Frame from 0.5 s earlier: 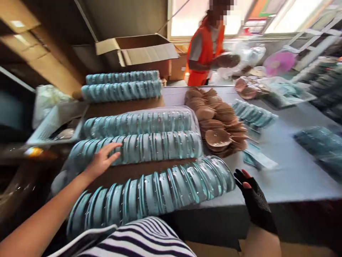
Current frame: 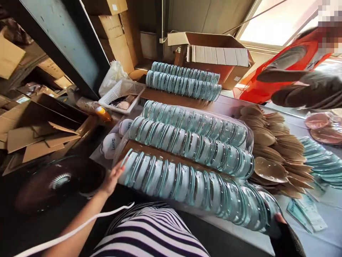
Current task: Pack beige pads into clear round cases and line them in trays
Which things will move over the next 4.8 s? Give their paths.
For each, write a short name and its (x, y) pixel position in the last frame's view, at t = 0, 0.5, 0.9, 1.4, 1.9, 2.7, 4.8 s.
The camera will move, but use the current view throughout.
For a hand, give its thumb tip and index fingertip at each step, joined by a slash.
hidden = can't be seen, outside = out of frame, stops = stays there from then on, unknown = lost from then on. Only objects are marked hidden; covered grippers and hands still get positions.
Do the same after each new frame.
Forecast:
row of clear teal round cases: (191, 187) (176, 176) stops
left hand: (124, 165)/(129, 160) (120, 147)/(124, 142) (119, 146)/(126, 139) (121, 145)/(128, 139) (122, 145)/(127, 138) (132, 156)/(134, 146) (140, 161)/(145, 150)

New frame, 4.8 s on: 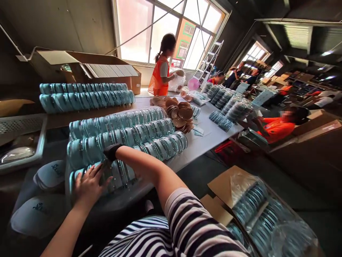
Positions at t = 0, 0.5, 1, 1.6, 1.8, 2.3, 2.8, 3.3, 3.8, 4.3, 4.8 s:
left hand: (107, 176)/(106, 165) (111, 176)/(107, 164) (120, 174)/(116, 161) (125, 174)/(121, 160) (124, 175)/(121, 161) (137, 165)/(136, 152) (137, 165)/(136, 152) (137, 165)/(137, 153) (147, 161)/(145, 148) (147, 161)/(145, 149) (149, 157)/(148, 146)

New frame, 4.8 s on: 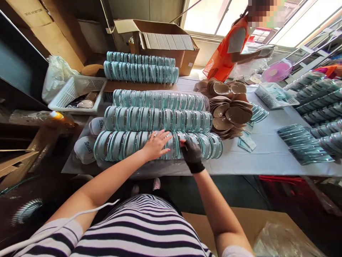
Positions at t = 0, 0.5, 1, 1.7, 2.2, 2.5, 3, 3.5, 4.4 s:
left hand: (166, 148)/(170, 137) (175, 153)/(177, 139) (174, 152)/(177, 139) (186, 152)/(189, 139) (185, 152)/(188, 139) (196, 155)/(200, 141) (198, 155)/(202, 141) (198, 155)/(203, 142) (211, 156)/(213, 142)
right hand: (179, 151)/(177, 147) (178, 133)/(177, 133) (181, 167)/(177, 164) (193, 139)/(191, 139) (189, 167)/(186, 165) (203, 137)/(200, 134) (205, 142)/(202, 142) (206, 161)/(201, 158) (216, 155)/(212, 154)

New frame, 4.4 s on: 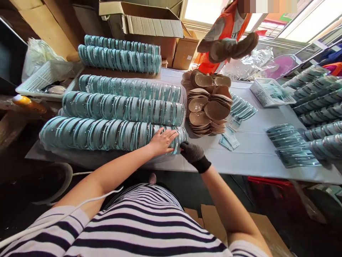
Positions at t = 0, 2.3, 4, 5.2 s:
small stack of white round Beauty labels: hidden (41, 128) (30, 145) outside
left hand: (174, 149)/(178, 134) (50, 139)/(42, 134) (44, 149)/(43, 146) unknown

